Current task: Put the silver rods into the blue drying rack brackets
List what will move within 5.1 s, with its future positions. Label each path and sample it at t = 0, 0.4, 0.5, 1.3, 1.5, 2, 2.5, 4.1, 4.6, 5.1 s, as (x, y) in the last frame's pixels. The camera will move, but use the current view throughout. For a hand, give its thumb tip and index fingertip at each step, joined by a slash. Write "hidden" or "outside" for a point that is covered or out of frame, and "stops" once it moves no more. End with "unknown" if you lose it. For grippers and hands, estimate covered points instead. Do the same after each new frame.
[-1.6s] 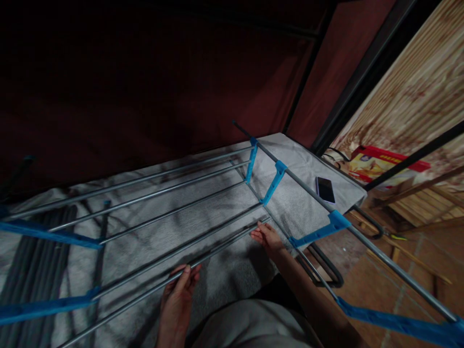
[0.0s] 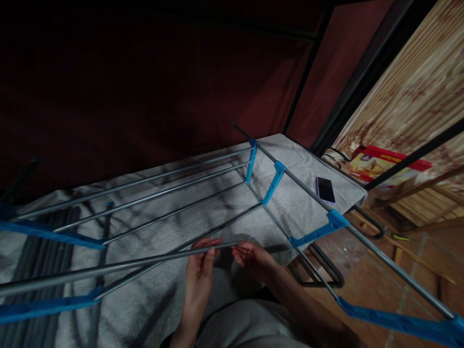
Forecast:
silver metal rod: (163, 257) (142, 225) (135, 213) (221, 229) (213, 235) (210, 246) (209, 250) (207, 251) (205, 251) (211, 251)
left hand: (216, 246)/(208, 242) (212, 247)/(204, 239) (206, 248)/(200, 239) (166, 275)/(172, 266) (157, 283)/(166, 271) (156, 287)/(167, 273) (158, 286)/(169, 274) unknown
right hand: (238, 245)/(238, 245) (220, 262)/(220, 273) (224, 259)/(223, 266) (249, 229)/(250, 229) (250, 226)/(250, 225) (255, 219)/(256, 217) (262, 217)/(265, 214) (269, 214)/(273, 216) (269, 216)/(274, 218) (270, 219)/(273, 218)

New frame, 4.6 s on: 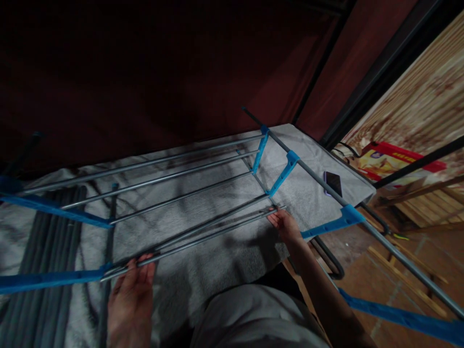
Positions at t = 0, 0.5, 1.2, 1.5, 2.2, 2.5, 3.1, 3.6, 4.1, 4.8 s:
silver metal rod: (210, 237) (216, 237) (219, 233) (218, 232) (215, 232) (215, 230) (218, 229) (214, 229) (205, 228) (178, 224)
left hand: (140, 261)/(138, 271) (191, 246)/(185, 251) (175, 247)/(167, 259) (156, 251)/(153, 257) (141, 257)/(139, 257) (139, 256)/(136, 259) (149, 247)/(146, 255) (172, 239)/(166, 242) (173, 232)/(166, 232) (144, 229)/(134, 230)
right hand: (275, 207)/(279, 209) (275, 210)/(278, 209) (278, 209)/(282, 210) stops

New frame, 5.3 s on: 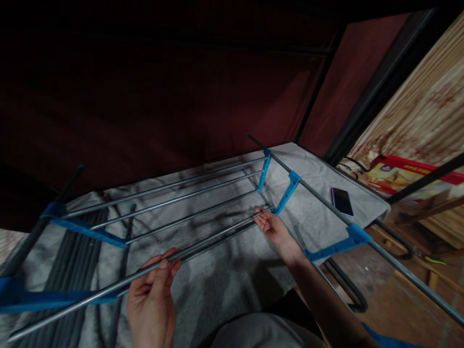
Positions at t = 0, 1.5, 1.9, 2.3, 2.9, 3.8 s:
silver metal rod: (192, 247) (200, 230) (198, 227) (190, 222) (199, 212) (200, 204)
left hand: (168, 257)/(160, 261) (179, 251)/(174, 253) (176, 244)/(171, 246) (172, 233)/(167, 239) (170, 218)/(163, 228) (169, 211)/(163, 219)
right hand: (259, 212)/(264, 210) (249, 179)/(245, 180) unknown

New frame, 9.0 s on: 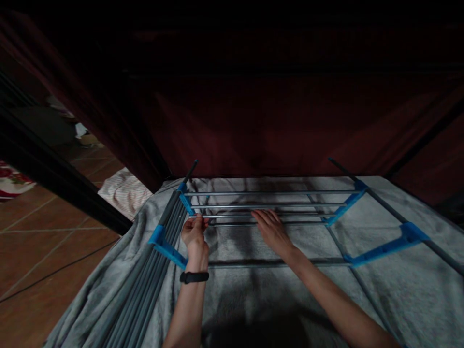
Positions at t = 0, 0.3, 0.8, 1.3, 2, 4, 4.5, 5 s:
silver metal rod: (260, 215) (260, 213) (260, 215) (260, 214) (255, 225) hidden (247, 226) (241, 225)
left hand: (202, 209)/(197, 221) (190, 217)/(188, 223) (198, 210)/(192, 207) (198, 210)/(195, 213) unknown
right hand: (260, 225)/(248, 215) (254, 220)/(240, 214) (256, 220)/(241, 214) (242, 219)/(233, 213) (196, 224)/(192, 219) unknown

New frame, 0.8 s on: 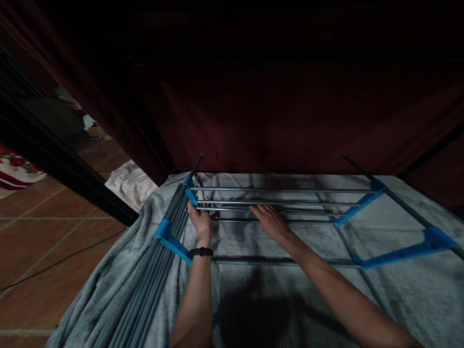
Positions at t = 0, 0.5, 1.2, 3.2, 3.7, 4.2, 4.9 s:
silver metal rod: (267, 212) (267, 211) (261, 222) hidden (253, 223) (247, 222) (258, 222)
right hand: (262, 217)/(247, 210) (248, 215)/(239, 209) (201, 219)/(197, 214) unknown

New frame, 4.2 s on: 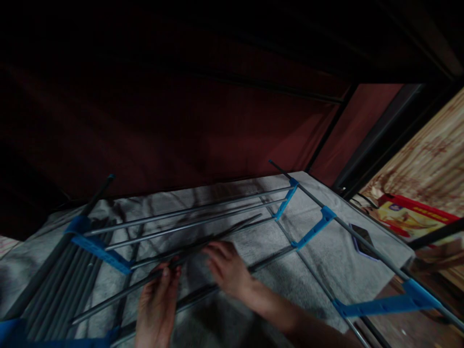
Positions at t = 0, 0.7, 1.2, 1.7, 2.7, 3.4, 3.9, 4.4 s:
silver metal rod: (192, 251) (207, 245) (208, 244) (210, 242) (215, 237) (214, 229) stops
left hand: (169, 263)/(165, 270) (174, 266)/(166, 270) (179, 264)/(171, 265) (178, 261)/(171, 262) (180, 240)/(177, 249) (178, 229)/(177, 242) (179, 233)/(178, 248) (113, 262)/(114, 269)
right hand: (208, 263)/(201, 252) (280, 216)/(282, 211) (275, 211)/(277, 206) unknown

